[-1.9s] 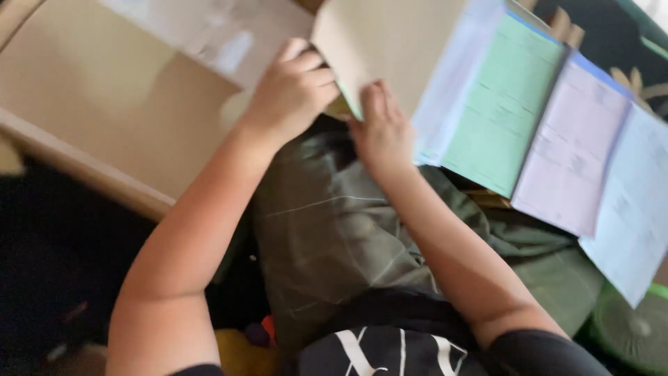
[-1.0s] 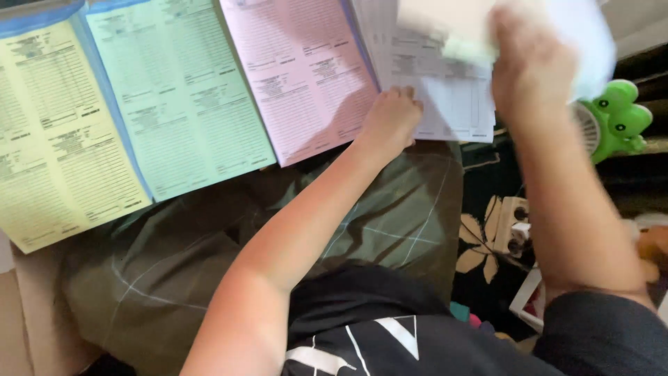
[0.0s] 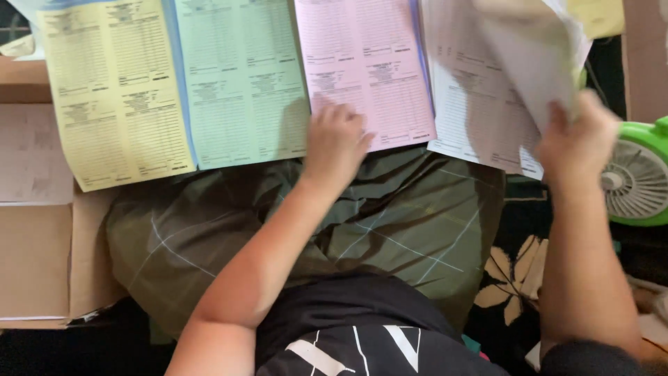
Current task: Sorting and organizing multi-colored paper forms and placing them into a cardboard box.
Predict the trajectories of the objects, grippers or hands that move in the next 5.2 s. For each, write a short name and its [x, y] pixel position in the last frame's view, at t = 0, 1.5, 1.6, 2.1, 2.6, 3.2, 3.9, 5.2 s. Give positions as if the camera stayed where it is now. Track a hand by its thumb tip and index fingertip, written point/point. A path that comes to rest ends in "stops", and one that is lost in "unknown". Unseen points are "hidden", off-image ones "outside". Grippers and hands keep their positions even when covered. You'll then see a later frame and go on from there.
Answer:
stack of multi-colored forms with brown cover: [532, 52] [238, 50] [234, 63] [228, 44] [109, 93] [102, 109] [99, 113] [106, 119]
left hand: [376, 137]/[362, 128] [232, 173]/[219, 158] [230, 170]/[220, 158] [144, 148]/[127, 132] [132, 198]/[113, 171] [120, 191]/[112, 180] [122, 195]/[106, 179] [98, 195]/[103, 203]
right hand: [556, 104]/[566, 119] [272, 109]/[259, 102] [265, 132]/[252, 123] [272, 69]/[291, 89] [156, 140]/[145, 139] [143, 156]/[127, 153] [148, 163]/[125, 156] [147, 184]/[123, 156]

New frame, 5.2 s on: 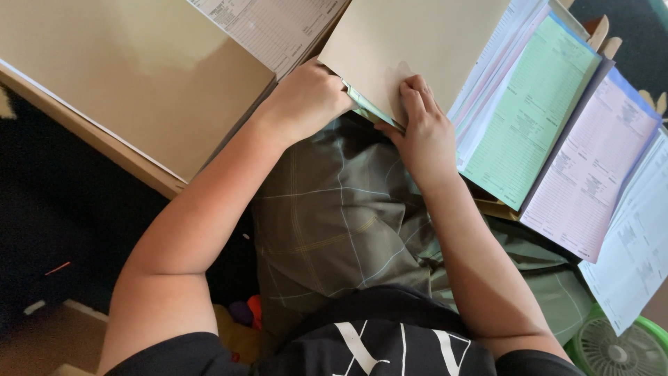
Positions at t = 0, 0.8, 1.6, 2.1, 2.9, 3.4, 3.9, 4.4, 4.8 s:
stack of multi-colored forms with brown cover: [428, 54] [441, 56] [546, 137] [569, 136] [596, 144] [645, 160] outside [620, 129] outside
left hand: [316, 95]/[324, 110] [373, 77]/[368, 91] [486, 92]/[477, 81] [515, 98]/[489, 71] [552, 115]/[515, 91] [586, 110]/[559, 53] [601, 118]/[634, 78] [563, 107]/[549, 83] [573, 124]/[597, 85]
right hand: [379, 128]/[403, 94] [380, 118]/[407, 87] [614, 164]/[585, 178] [627, 180]/[611, 179] [621, 189]/[633, 185] [658, 195]/outside outside [612, 181]/[635, 175] outside

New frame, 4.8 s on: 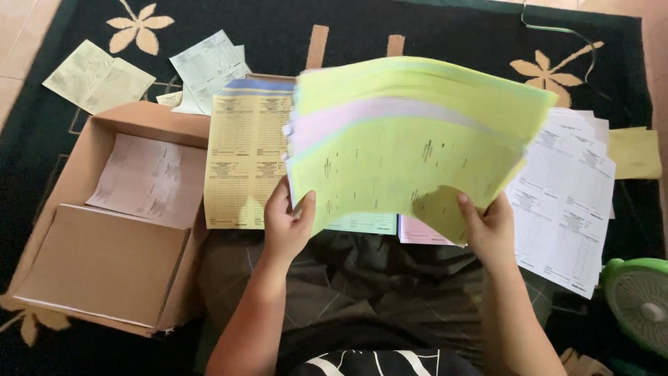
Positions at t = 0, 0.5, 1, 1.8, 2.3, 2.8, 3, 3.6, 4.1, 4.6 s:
stack of multi-colored forms with brown cover: [407, 146] [387, 149] [387, 184] [400, 173] [379, 161] [389, 167] [385, 146] [383, 161] [408, 142] [388, 143]
left hand: [310, 194]/[307, 168] [333, 171]/[336, 153] [318, 195]/[293, 172] [319, 197]/[304, 172] [328, 178]/[334, 158] [319, 173]/[297, 153] [340, 174]/[343, 158] [320, 178]/[297, 155] [306, 189]/[295, 162] [323, 167]/[320, 152]
right hand: [463, 195]/[471, 182] [420, 178]/[429, 163] [454, 196]/[467, 170] [449, 204]/[466, 184] [421, 182]/[422, 172] [447, 178]/[465, 160] [418, 177]/[424, 159] [455, 178]/[461, 157] [463, 196]/[469, 179] [424, 167]/[443, 151]

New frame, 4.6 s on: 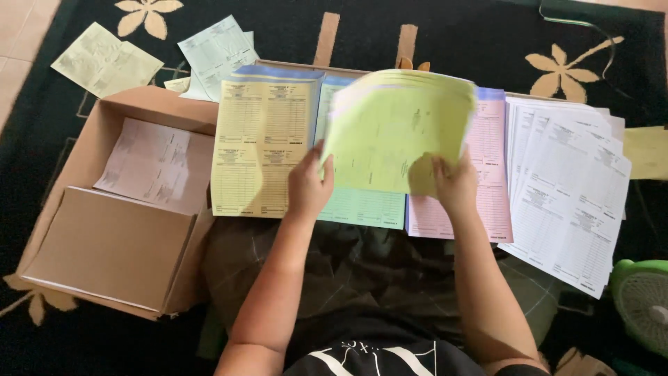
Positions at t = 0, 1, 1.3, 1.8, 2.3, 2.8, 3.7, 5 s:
stack of multi-colored forms with brown cover: [397, 134] [386, 146] [406, 141] [382, 141] [402, 160] [417, 131] [396, 154] [389, 136]
left hand: [330, 156]/[327, 141] [338, 157]/[345, 143] [309, 180]/[297, 153] [345, 159]/[348, 147] [323, 172]/[300, 143] [333, 159]/[334, 148] [321, 166]/[306, 151] [322, 170]/[325, 154]
right hand: [433, 159]/[453, 143] [421, 160]/[421, 142] [469, 179]/[472, 156] [418, 167]/[420, 155] [456, 175]/[475, 152] [457, 171]/[464, 163] [450, 181]/[494, 162] [425, 170]/[428, 178]

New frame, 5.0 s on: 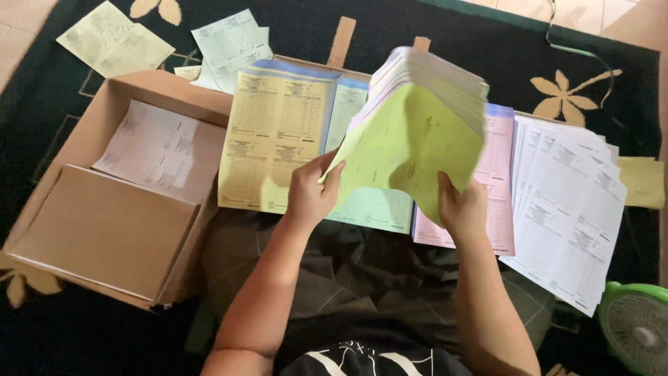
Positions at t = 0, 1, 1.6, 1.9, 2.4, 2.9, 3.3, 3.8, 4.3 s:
stack of multi-colored forms with brown cover: [412, 136] [422, 128] [385, 148] [422, 132] [388, 147] [390, 167] [389, 145] [399, 172] [418, 125]
left hand: [344, 163]/[349, 148] [325, 175]/[320, 153] [341, 163]/[350, 146] [314, 177]/[311, 152] [337, 162]/[339, 150] [323, 169]/[301, 136] [346, 154]/[353, 141] [332, 164]/[312, 130] [345, 150]/[344, 137]
right hand: [441, 174]/[444, 182] [465, 186]/[470, 175] [418, 167]/[417, 152] [476, 189]/[484, 174] [421, 170]/[429, 161] [453, 186]/[472, 156] [420, 165]/[422, 148] [463, 183]/[484, 158] [443, 168]/[447, 166]

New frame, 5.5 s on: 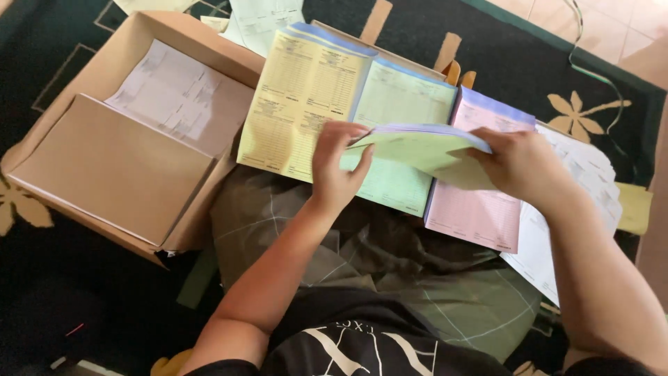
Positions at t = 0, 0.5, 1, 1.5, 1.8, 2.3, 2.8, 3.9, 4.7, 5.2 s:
stack of multi-colored forms with brown cover: [430, 151] [485, 145] [475, 134] [521, 120] [474, 115] [472, 129] [534, 98] [470, 108] [464, 100] [524, 81]
left hand: [375, 143]/[366, 133] [400, 126]/[402, 114] [407, 142]/[403, 131] [437, 140]/[426, 105] [419, 137]/[389, 113] [426, 129]/[395, 92] [419, 123]/[435, 91] [421, 119]/[372, 93] [418, 105]/[375, 73] [418, 123]/[417, 82]
right hand: [470, 155]/[472, 143] [581, 183]/[592, 185] [481, 152]/[486, 147] [496, 154]/[503, 144] [467, 141]/[486, 137] [487, 150]/[497, 140] [486, 145]/[492, 138] [474, 129]/[485, 122] [474, 124]/[484, 114] [470, 144]/[483, 118]

